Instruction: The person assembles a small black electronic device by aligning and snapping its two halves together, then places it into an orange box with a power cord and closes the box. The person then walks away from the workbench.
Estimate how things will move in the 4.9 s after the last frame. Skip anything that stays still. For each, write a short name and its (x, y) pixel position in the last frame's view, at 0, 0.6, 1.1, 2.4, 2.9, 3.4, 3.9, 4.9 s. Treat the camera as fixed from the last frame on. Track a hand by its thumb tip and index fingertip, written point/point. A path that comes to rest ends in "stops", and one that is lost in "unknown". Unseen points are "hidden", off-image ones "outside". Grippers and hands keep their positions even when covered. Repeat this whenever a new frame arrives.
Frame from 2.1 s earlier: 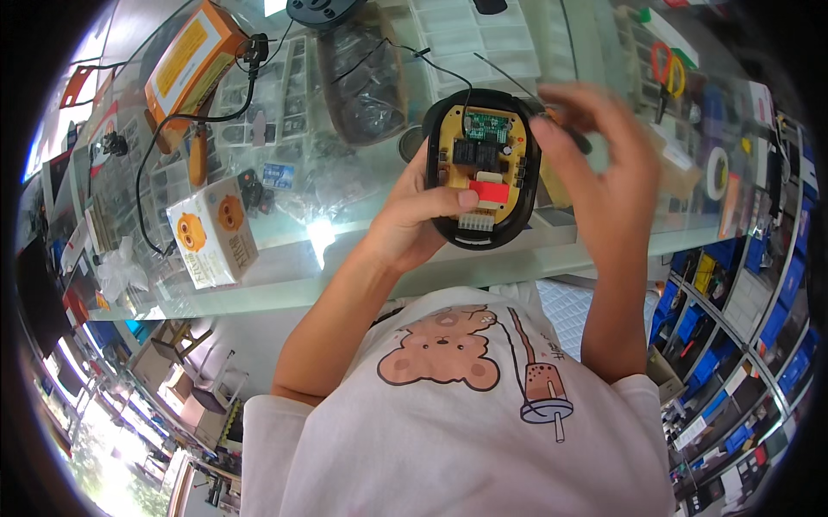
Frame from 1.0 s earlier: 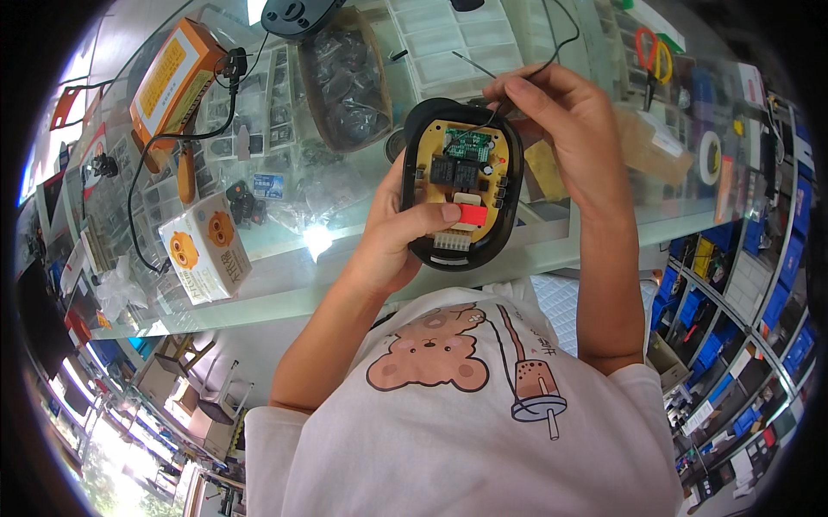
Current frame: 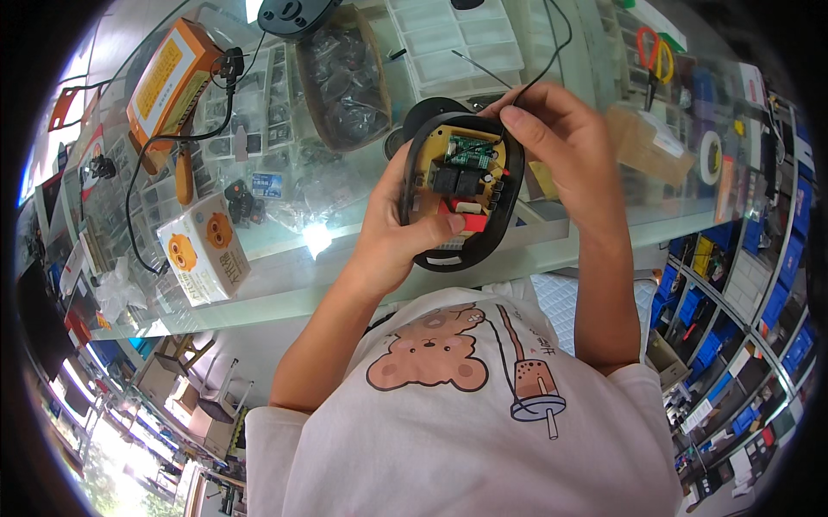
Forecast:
black oval device housing with circuit board and wire: (461, 191) (462, 191) (429, 213) (332, 184) (353, 161) (381, 159) (388, 162) (402, 162)
black oval back cover: (433, 114) (433, 114) (433, 114) (433, 114) (428, 144) (413, 142) (425, 160) (438, 152)
left hand: (464, 223)/(452, 136) (464, 224)/(454, 141) (431, 241)/(413, 164) (272, 182)/(319, 147) (281, 158)/(338, 127) (301, 155)/(370, 119) (380, 172)/(398, 133) (308, 154)/(380, 110)
right hand: (507, 109)/(497, 112) (495, 135)/(492, 114) (466, 136)/(461, 119) (476, 116)/(492, 84) (471, 180)/(471, 108) (459, 201)/(495, 100) (466, 212)/(523, 110) (521, 211)/(533, 114)

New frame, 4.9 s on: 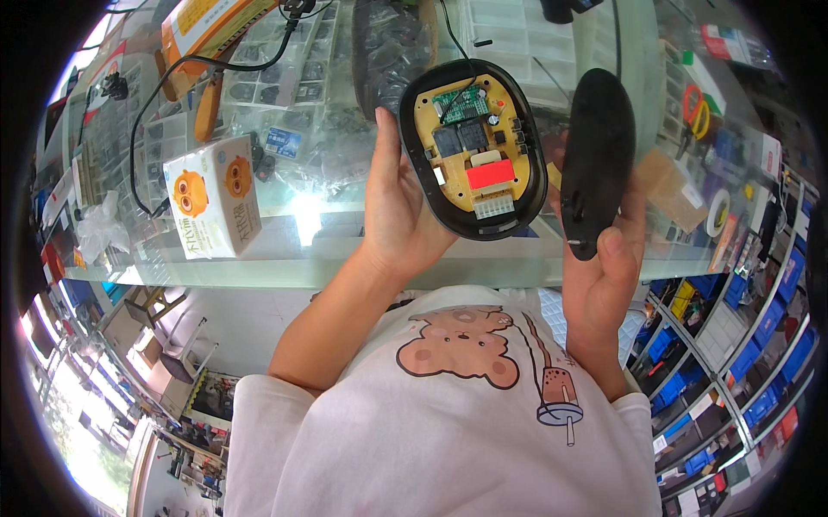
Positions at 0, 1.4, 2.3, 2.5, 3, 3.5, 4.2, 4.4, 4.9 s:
black oval device housing with circuit board and wire: (474, 150) (449, 140) (459, 142) (460, 143) (454, 132) (462, 137) (459, 134) (458, 133) (478, 145)
black oval back cover: (598, 163) (598, 156) (549, 161) (549, 161) (552, 159) (583, 156) (550, 161) (554, 154) (522, 170)
left hand: (370, 114)/(466, 92) (337, 109)/(427, 75) (351, 112)/(438, 82) (349, 112)/(437, 83) (346, 114)/(442, 87) (376, 116)/(451, 94) unknown
right hand: (601, 229)/(607, 141) (643, 195)/(581, 122) (517, 233)/(608, 141) (518, 229)/(609, 143) (512, 220)/(618, 137) (645, 202)/(587, 153) (608, 173)/(566, 154) (614, 174)/(572, 147) (480, 242)/(512, 178)

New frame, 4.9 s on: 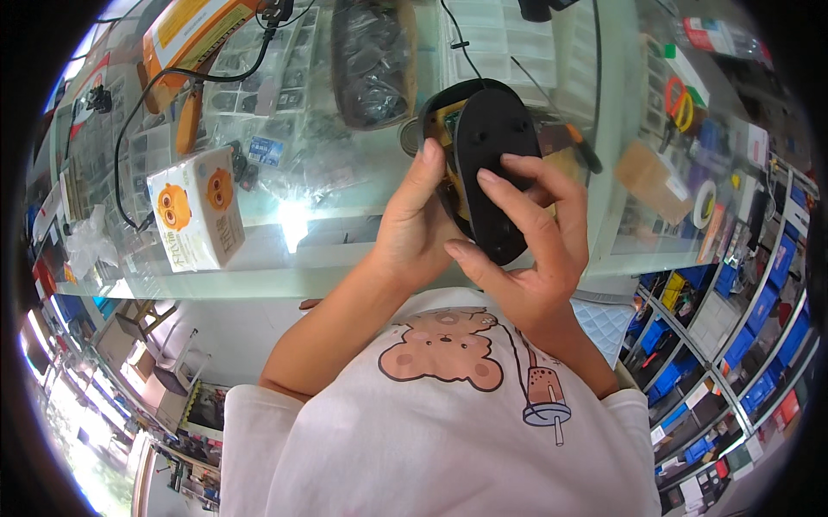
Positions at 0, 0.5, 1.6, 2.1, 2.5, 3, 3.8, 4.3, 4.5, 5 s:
black oval device housing with circuit board and wire: (453, 149) (444, 116) (483, 148) (432, 159) (464, 159) (454, 161) stops
black oval back cover: (497, 172) (511, 152) (627, 155) (479, 163) (512, 154) (558, 148) (458, 164) stops
left hand: (413, 130)/(484, 125) (412, 126)/(487, 104) (396, 119)/(496, 97) (402, 144)/(445, 127) (459, 179)/(439, 138) (405, 195)/(368, 145) (427, 202)/(413, 112) (433, 207)/(412, 116) (435, 203)/(414, 119) (430, 193)/(410, 121)
right hand: (460, 245)/(489, 179) (488, 242)/(574, 153) (645, 271)/(614, 154) (469, 233)/(523, 153) (502, 210)/(541, 144) (554, 204)/(586, 147) (470, 219)/(494, 138) (472, 217)/(492, 135) (472, 217)/(492, 134) (464, 232)/(490, 138)

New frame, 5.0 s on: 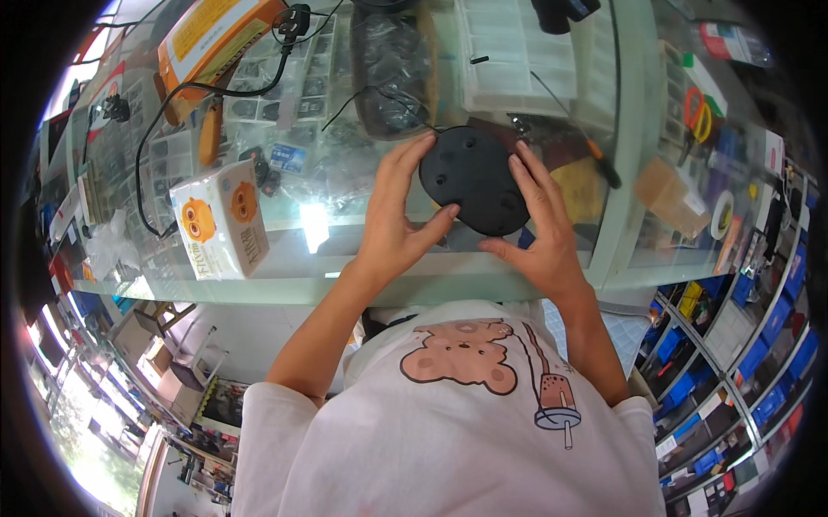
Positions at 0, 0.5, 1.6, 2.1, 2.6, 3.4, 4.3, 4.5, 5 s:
black oval back cover: (474, 181) (472, 189) (494, 228) (486, 189) (479, 183) (478, 181) (537, 181) (530, 185) (521, 190)
left hand: (452, 208)/(432, 137) (452, 199)/(423, 144) (465, 245)/(455, 189) (456, 190)/(444, 139) (456, 181)/(439, 136) (448, 181)/(432, 137) (477, 212)/(468, 179) (503, 207)/(503, 199) (490, 201)/(496, 202)
right hand: (485, 246)/(512, 155) (480, 245)/(514, 161) (501, 271)/(536, 200) (495, 249)/(533, 167) (487, 247)/(527, 164) (489, 243)/(525, 156) (523, 246)/(589, 173) (511, 257)/(586, 179) (592, 213)/(538, 201)

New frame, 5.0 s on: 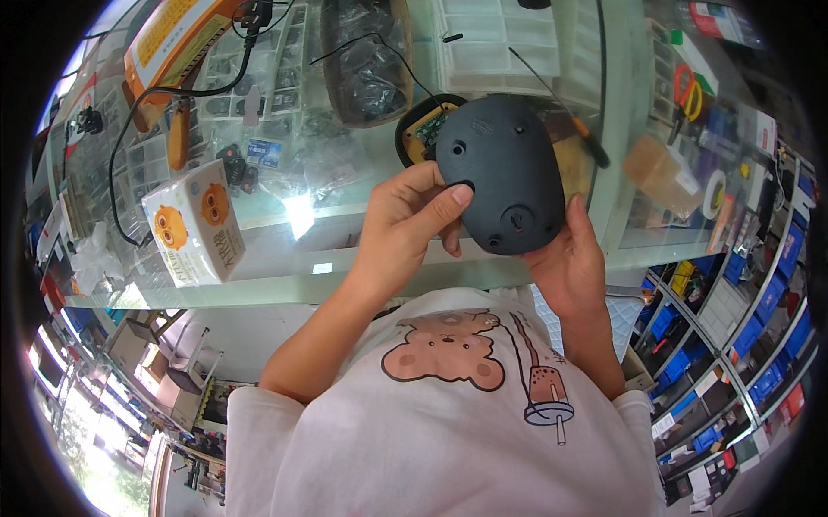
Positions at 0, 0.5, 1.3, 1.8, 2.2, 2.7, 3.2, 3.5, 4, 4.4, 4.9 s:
black oval back cover: (501, 173) (495, 192) (496, 172) (460, 156) (461, 157) (457, 155) (525, 117) (533, 116) (529, 93) (521, 81) (547, 81)
left hand: (467, 186)/(474, 187) (460, 187)/(467, 163) (455, 188)/(467, 152) (411, 151)/(399, 111) (412, 147)/(404, 112) (406, 148)/(401, 111) (485, 160)/(519, 150) (512, 145)/(530, 146) (505, 107)/(525, 120) (510, 108)/(523, 99) (512, 113)/(517, 87)
right hand: (578, 194)/(520, 184) (527, 250)/(503, 193) (476, 229)/(517, 190) (447, 199)/(487, 170) (458, 208)/(509, 148) (459, 217)/(514, 141) (499, 198)/(584, 122) (509, 178)/(596, 110) (502, 160)/(599, 91) (542, 136)/(546, 91) (606, 122)/(546, 88)

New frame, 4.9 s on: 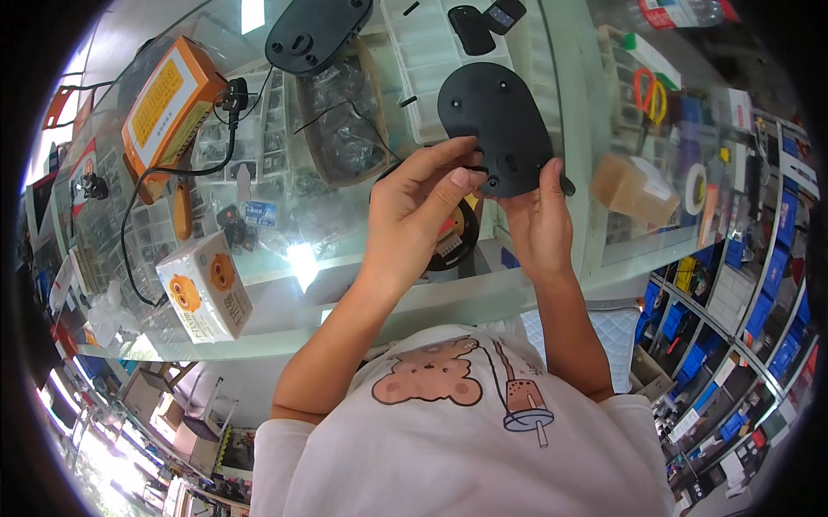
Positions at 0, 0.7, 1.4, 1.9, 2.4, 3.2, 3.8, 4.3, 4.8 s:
black oval device housing with circuit board and wire: (446, 230) (446, 230) (446, 230) (446, 230) (446, 230) (423, 210) (421, 221) (413, 219) (440, 236)
black oval back cover: (495, 129) (458, 137) (494, 182) (432, 223) (432, 220) (427, 216) (423, 231) (412, 250) (445, 269)
left hand: (462, 171)/(468, 142) (435, 163)/(422, 183) (437, 214)/(428, 208) (364, 199)/(365, 182) (377, 204)/(376, 179) (408, 215)/(388, 174) (416, 218)/(393, 177) (392, 255)/(341, 178) (446, 289)/(368, 210)
right hand: (557, 157)/(499, 133) (506, 175)/(493, 149) (470, 235)/(530, 147) (430, 271)/(473, 189) (423, 263)/(469, 184) (418, 262)/(466, 184) (424, 280)/(487, 199) (463, 268)/(479, 185) (530, 283)/(506, 180)

